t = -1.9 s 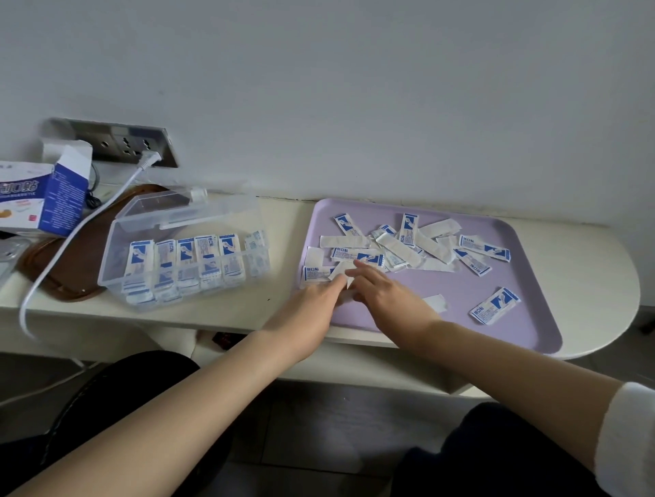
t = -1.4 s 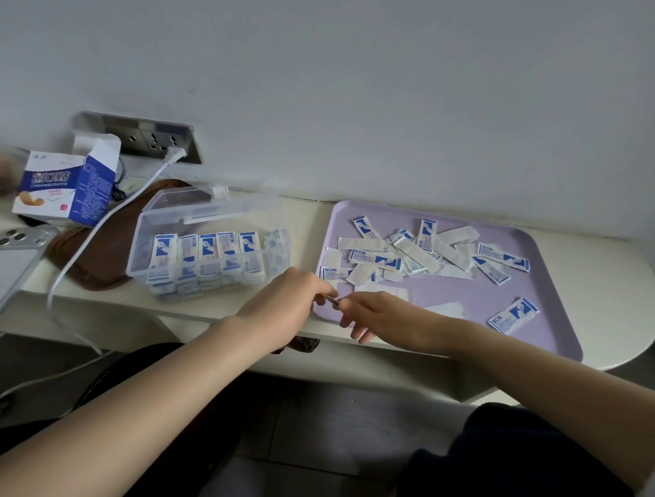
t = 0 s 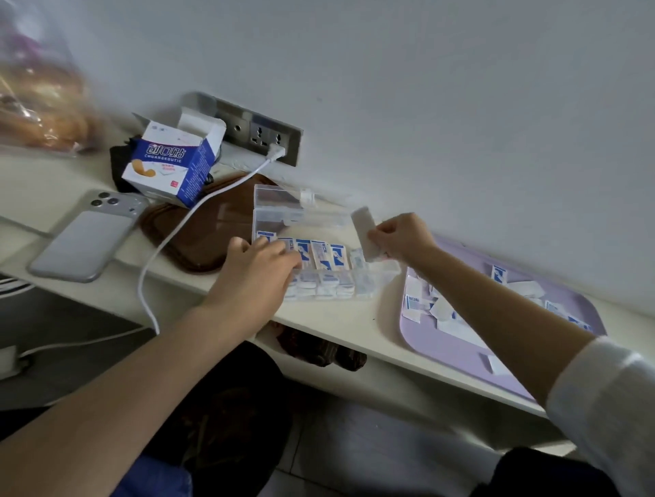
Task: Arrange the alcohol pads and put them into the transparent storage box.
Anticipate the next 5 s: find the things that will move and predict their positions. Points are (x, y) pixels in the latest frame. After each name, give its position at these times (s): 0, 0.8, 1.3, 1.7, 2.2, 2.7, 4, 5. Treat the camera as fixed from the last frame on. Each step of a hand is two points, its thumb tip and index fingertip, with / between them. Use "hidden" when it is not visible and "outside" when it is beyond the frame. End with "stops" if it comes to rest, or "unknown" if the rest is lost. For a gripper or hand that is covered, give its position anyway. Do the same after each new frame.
stack of white-backed pads: (365, 234) (342, 254) (340, 254) (340, 255) (340, 261) stops
left hand: (293, 259)/(305, 253) (292, 263)/(302, 261) (298, 256)/(307, 255) (300, 256)/(308, 254) (301, 264)/(320, 254) (372, 313)/(393, 306) (441, 327)/(445, 309) (437, 324)/(455, 305)
right hand: (375, 236)/(372, 251) (357, 258)/(364, 258) (331, 260)/(351, 262) (336, 251)/(350, 255) (377, 229)/(369, 226) (467, 315)/(476, 287) (501, 287)/(488, 288) (445, 315)/(471, 296)

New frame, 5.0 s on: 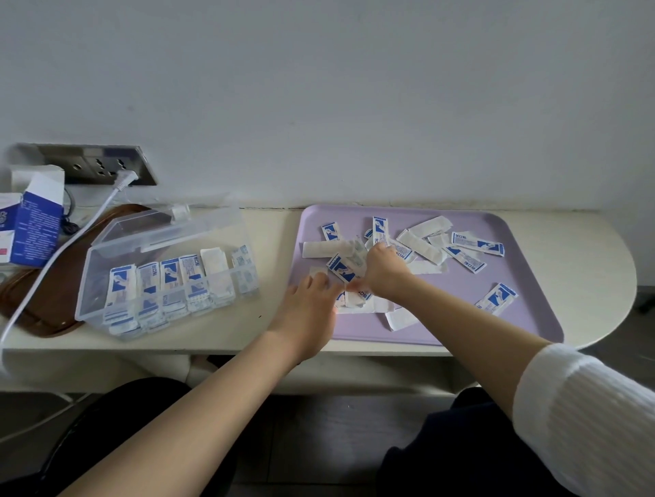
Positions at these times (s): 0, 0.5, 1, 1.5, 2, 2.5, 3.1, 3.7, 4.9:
stack of blue-and-white pads: (345, 271) (358, 253) (360, 259) (351, 278) (346, 280) (356, 280) (351, 283) (344, 297) (257, 317)
left hand: (329, 299)/(346, 272) (329, 300)/(345, 273) (321, 278)/(323, 244) (334, 271)/(335, 275) (326, 283)/(326, 283) (338, 284)/(334, 278) (340, 295)/(335, 277) (318, 312)/(329, 286) (233, 310)/(234, 317)
right hand: (343, 285)/(373, 255) (371, 267)/(378, 266) (373, 253)/(377, 252) (356, 277)/(357, 270) (355, 275)/(359, 274) (362, 281)/(369, 254) (373, 297)/(350, 265) (366, 293)/(342, 267) (263, 316)/(265, 316)

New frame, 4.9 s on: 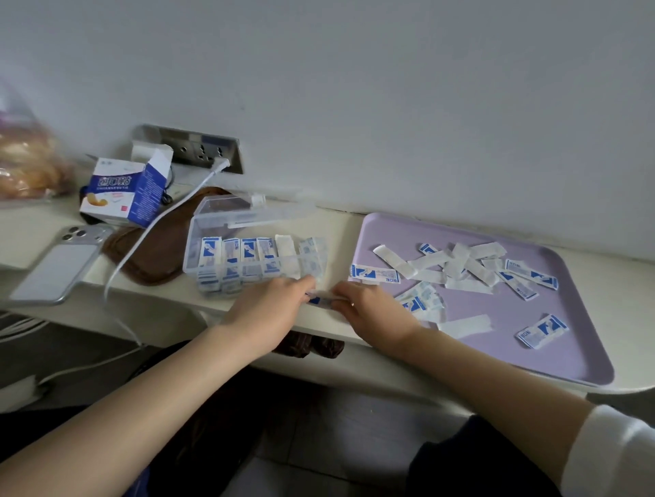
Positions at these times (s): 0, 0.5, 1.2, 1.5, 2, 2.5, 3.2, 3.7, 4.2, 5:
stack of blue-and-white pads: (323, 299) (274, 272) (248, 233) (237, 248) (236, 254) (238, 253) (252, 255) stops
blue-and-white pad packet: (375, 274) (375, 274) (375, 274) (375, 274) (375, 274) (375, 274) (375, 274) (375, 274) (375, 274) (358, 277)
left hand: (309, 287)/(309, 294) (254, 268)/(263, 261) (199, 247)/(198, 232) (197, 248)/(197, 234) (195, 246)/(187, 233) (209, 254)/(192, 234) (211, 273)/(211, 250) (345, 304)/(357, 291) (423, 262)/(423, 245) (426, 288)/(419, 272)
right hand: (331, 299)/(330, 300) (273, 270)/(277, 271) (245, 235)/(252, 237) (236, 246)/(241, 250) (237, 248)/(241, 250) (230, 247)/(244, 248) (287, 244)/(273, 235) (436, 279)/(447, 258) (464, 253)/(472, 242) (478, 273)/(461, 237)

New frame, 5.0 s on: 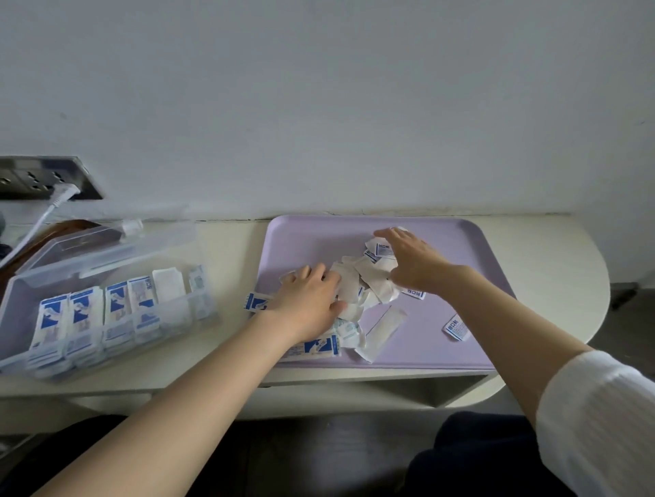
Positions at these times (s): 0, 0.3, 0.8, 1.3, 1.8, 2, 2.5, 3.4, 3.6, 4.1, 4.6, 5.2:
stack of blue-and-white pads: (372, 272) (368, 275) (379, 276) (378, 276) (371, 272) (373, 269) (360, 271) (334, 282) (333, 294) (330, 301) (327, 296) (303, 296)
left hand: (343, 297)/(337, 278) (359, 315)/(345, 264) (359, 315)/(335, 278) (375, 299)/(347, 295) (360, 293)/(340, 278) (358, 291)/(352, 285) (352, 273)/(350, 267) (327, 272)/(334, 288) (334, 295)/(332, 295) (311, 308)/(315, 293) (299, 307)/(305, 285) (269, 307)/(296, 295)
right hand: (397, 266)/(375, 227) (379, 267)/(367, 237) (397, 276)/(406, 256) (398, 269)/(408, 276) (382, 280)/(394, 282) (389, 275)/(398, 279) (372, 263)/(374, 261) (340, 275)/(335, 260) (335, 285)/(338, 276) (346, 313)/(332, 275) (356, 305)/(335, 279) (316, 291)/(309, 292)

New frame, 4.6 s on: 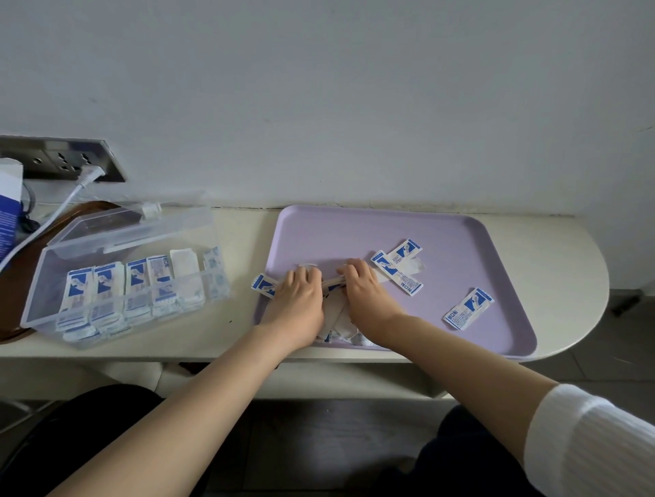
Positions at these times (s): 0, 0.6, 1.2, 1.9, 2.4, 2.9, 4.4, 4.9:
stack of blue-and-white pads: (333, 282) (311, 279) (250, 295) (165, 289) (123, 276) (185, 233) (212, 270) (215, 271)
left hand: (306, 290)/(313, 271) (278, 287)/(304, 277) (222, 300)/(241, 292) (126, 271)/(132, 276) (103, 262)/(118, 256) (127, 281)/(141, 278) (132, 274)/(139, 277) (159, 289)/(164, 287)
right hand: (360, 292)/(341, 266) (323, 275)/(317, 276) (254, 288)/(250, 301) (179, 289)/(171, 280) (101, 279)/(104, 279) (182, 224)/(176, 226) (213, 243)/(205, 265) (299, 268)/(301, 240)

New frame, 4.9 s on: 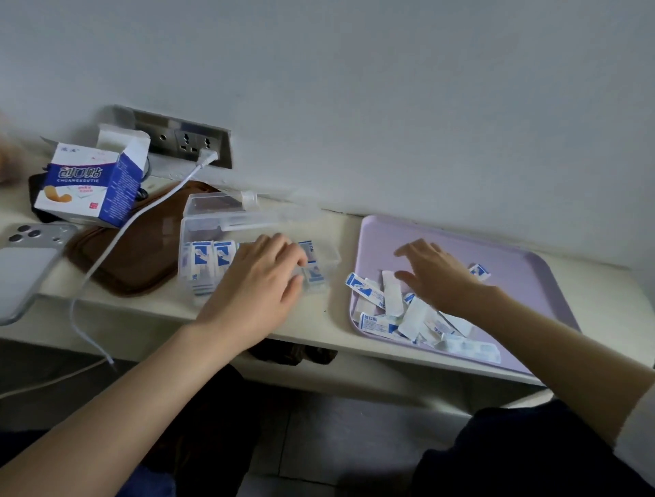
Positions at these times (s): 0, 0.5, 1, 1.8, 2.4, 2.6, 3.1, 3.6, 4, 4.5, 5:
small bunch of blue-and-white pads: hidden hidden (452, 300) (467, 311) (467, 311) (467, 311) (451, 302) (455, 309) (472, 288) (462, 294) (466, 308)
blue-and-white pad packet: (540, 329) (540, 329) (540, 329) (497, 321) (489, 324) (489, 330) hidden hidden hidden hidden hidden
left hand: (296, 271)/(295, 269) (402, 307)/(403, 288) (427, 305)/(413, 294) (452, 325)/(456, 305) (452, 320)/(458, 305) (452, 320)/(459, 304) (431, 303)/(432, 292) (437, 313)/(429, 292) (432, 309)/(429, 296) (425, 286)/(436, 284) (441, 305)/(445, 292)
right hand: (394, 272)/(394, 248) (428, 306)/(425, 280) (454, 302)/(447, 285) (505, 326)/(507, 295) (484, 326)/(507, 312) (489, 326)/(499, 319) (448, 302)/(438, 276) (450, 318)/(459, 297) (485, 299)/(475, 295) (469, 295)/(466, 288) (472, 311)/(473, 289)

